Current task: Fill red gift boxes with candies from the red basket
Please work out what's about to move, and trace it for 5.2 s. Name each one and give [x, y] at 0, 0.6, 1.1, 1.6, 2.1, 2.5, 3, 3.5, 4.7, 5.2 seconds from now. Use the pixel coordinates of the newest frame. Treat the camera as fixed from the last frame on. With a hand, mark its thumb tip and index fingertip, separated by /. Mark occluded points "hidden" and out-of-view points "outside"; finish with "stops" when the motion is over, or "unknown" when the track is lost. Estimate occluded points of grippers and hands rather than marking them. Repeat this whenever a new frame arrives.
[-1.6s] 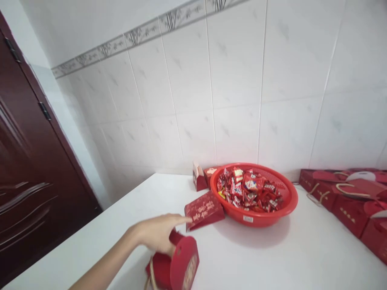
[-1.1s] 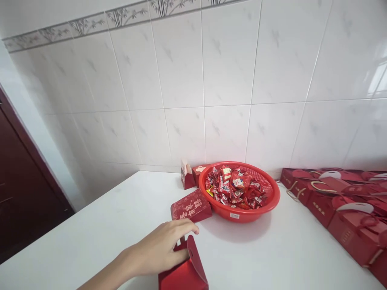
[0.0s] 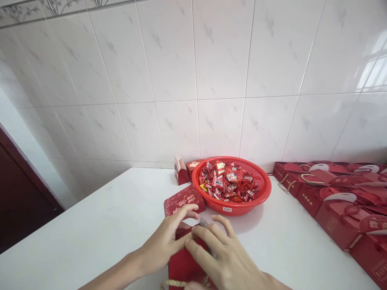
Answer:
red gift box with tan rope handles: [187, 264] [193, 246] [201, 257] [213, 246] [220, 235] [224, 239] stops
left hand: [196, 231]/[199, 209] [189, 210]/[187, 216] [195, 229]/[195, 218] [195, 254]/[198, 211] [207, 246]/[204, 212] [204, 245]/[204, 207] [209, 191]/[209, 191] [223, 194]/[221, 176] [223, 181]/[226, 180] [223, 189]/[227, 181]
right hand: [182, 285]/[186, 244] [202, 254]/[213, 255] outside/[211, 245] [216, 275]/[231, 248] [233, 252]/[244, 239] [252, 188]/[254, 194] [242, 205]/[236, 194] [238, 203]/[231, 184] [236, 172]/[245, 178] [237, 171]/[240, 178]

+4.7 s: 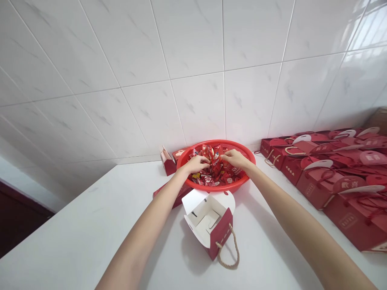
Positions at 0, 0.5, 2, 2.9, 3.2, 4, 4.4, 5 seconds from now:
handful of red wrapped candies: [225, 160] [223, 158] [225, 151] [225, 153] [224, 154] [225, 154] [224, 155] [222, 156]
left hand: [209, 166]/[212, 165] [210, 174]/[214, 166] [203, 172]/[209, 170] [213, 175]/[215, 172] [215, 165]/[210, 165] [203, 171]/[203, 172] [212, 185]/[207, 182] [213, 176]/[220, 170]
right hand: [221, 156]/[229, 161] [221, 155]/[225, 161] [222, 151]/[221, 152] [222, 158]/[221, 153] stops

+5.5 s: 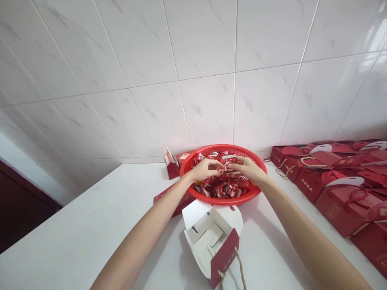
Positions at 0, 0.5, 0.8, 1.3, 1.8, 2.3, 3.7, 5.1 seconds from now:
handful of red wrapped candies: [229, 164] [227, 164] [227, 164] [227, 165] [233, 160] [233, 160] [228, 163] [219, 204]
small red candy packet: hidden hidden hidden hidden hidden hidden [204, 159] [192, 211]
left hand: [220, 175]/[225, 170] [222, 169]/[223, 163] [222, 168]/[220, 161] [224, 169]/[221, 168] [203, 174]/[209, 169] [209, 177]/[216, 172] [202, 153]/[206, 153] [199, 224]/[199, 187]
right hand: [226, 165]/[225, 162] [226, 167]/[224, 164] [224, 168]/[223, 164] [222, 168]/[228, 169] [227, 161]/[229, 161] [226, 161]/[228, 162] [221, 166]/[219, 161] [212, 206]/[209, 203]

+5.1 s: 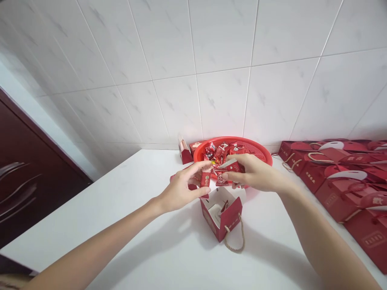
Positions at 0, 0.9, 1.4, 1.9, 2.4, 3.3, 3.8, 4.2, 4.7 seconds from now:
red gift box with tan rope handles: [221, 214] [221, 214] [221, 214] [223, 216] [224, 219] [217, 227] [218, 223] [217, 219] [214, 226]
handful of red wrapped candies: [229, 170] [218, 210] [218, 210] [218, 210] [218, 210] hidden hidden hidden hidden
small red candy packet: [206, 180] [207, 188] [218, 209] [222, 220] [222, 220] hidden hidden hidden hidden
left hand: [210, 190]/[211, 165] [209, 195]/[209, 170] [209, 201]/[206, 198] [207, 203]/[206, 187] [213, 222]/[213, 212] [214, 225]/[206, 207] [217, 225]/[212, 209] [216, 223]/[210, 207] [210, 206]/[217, 184]
right hand: [222, 176]/[219, 175] [211, 181]/[216, 183] [219, 191]/[223, 196] [240, 188]/[247, 184] [243, 201]/[239, 198] [231, 211]/[231, 214] [240, 207]/[246, 212] [238, 227]/[234, 222] [216, 201]/[216, 187]

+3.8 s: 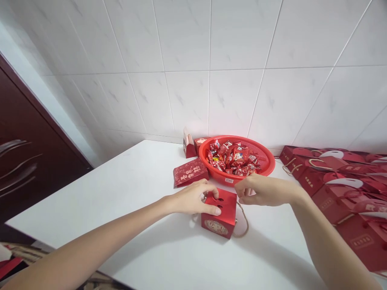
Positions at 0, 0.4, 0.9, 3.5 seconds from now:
red gift box with tan rope handles: [219, 214] [217, 214] [216, 227] hidden
left hand: [221, 215]/[216, 201] [220, 213]/[214, 198] [222, 194]/[227, 176] [207, 175]/[207, 173]
right hand: [243, 200]/[250, 205] [242, 217]/[237, 213] [227, 190]/[226, 179] outside

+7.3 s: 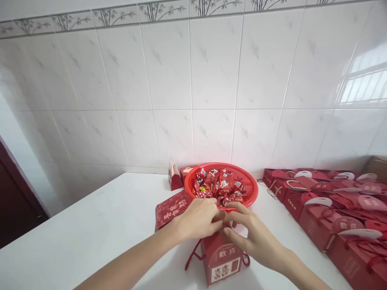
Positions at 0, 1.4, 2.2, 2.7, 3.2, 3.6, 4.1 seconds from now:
red gift box with white label and red cords: [222, 256] [219, 245] stops
flat red candy packet: hidden hidden [230, 184] [230, 181] [232, 175] [228, 178] [238, 172]
left hand: [224, 222]/[215, 230] [212, 186]/[209, 188] [217, 175]/[216, 163] [221, 178]/[223, 174] [210, 176]/[216, 171] [209, 182]/[218, 181] [223, 173]/[217, 178]
right hand: [228, 227]/[226, 232] [236, 183]/[235, 186] [228, 182]/[228, 182] [232, 176]/[233, 179] [234, 173]/[234, 175] [234, 180]/[233, 177] [239, 177]/[240, 172]

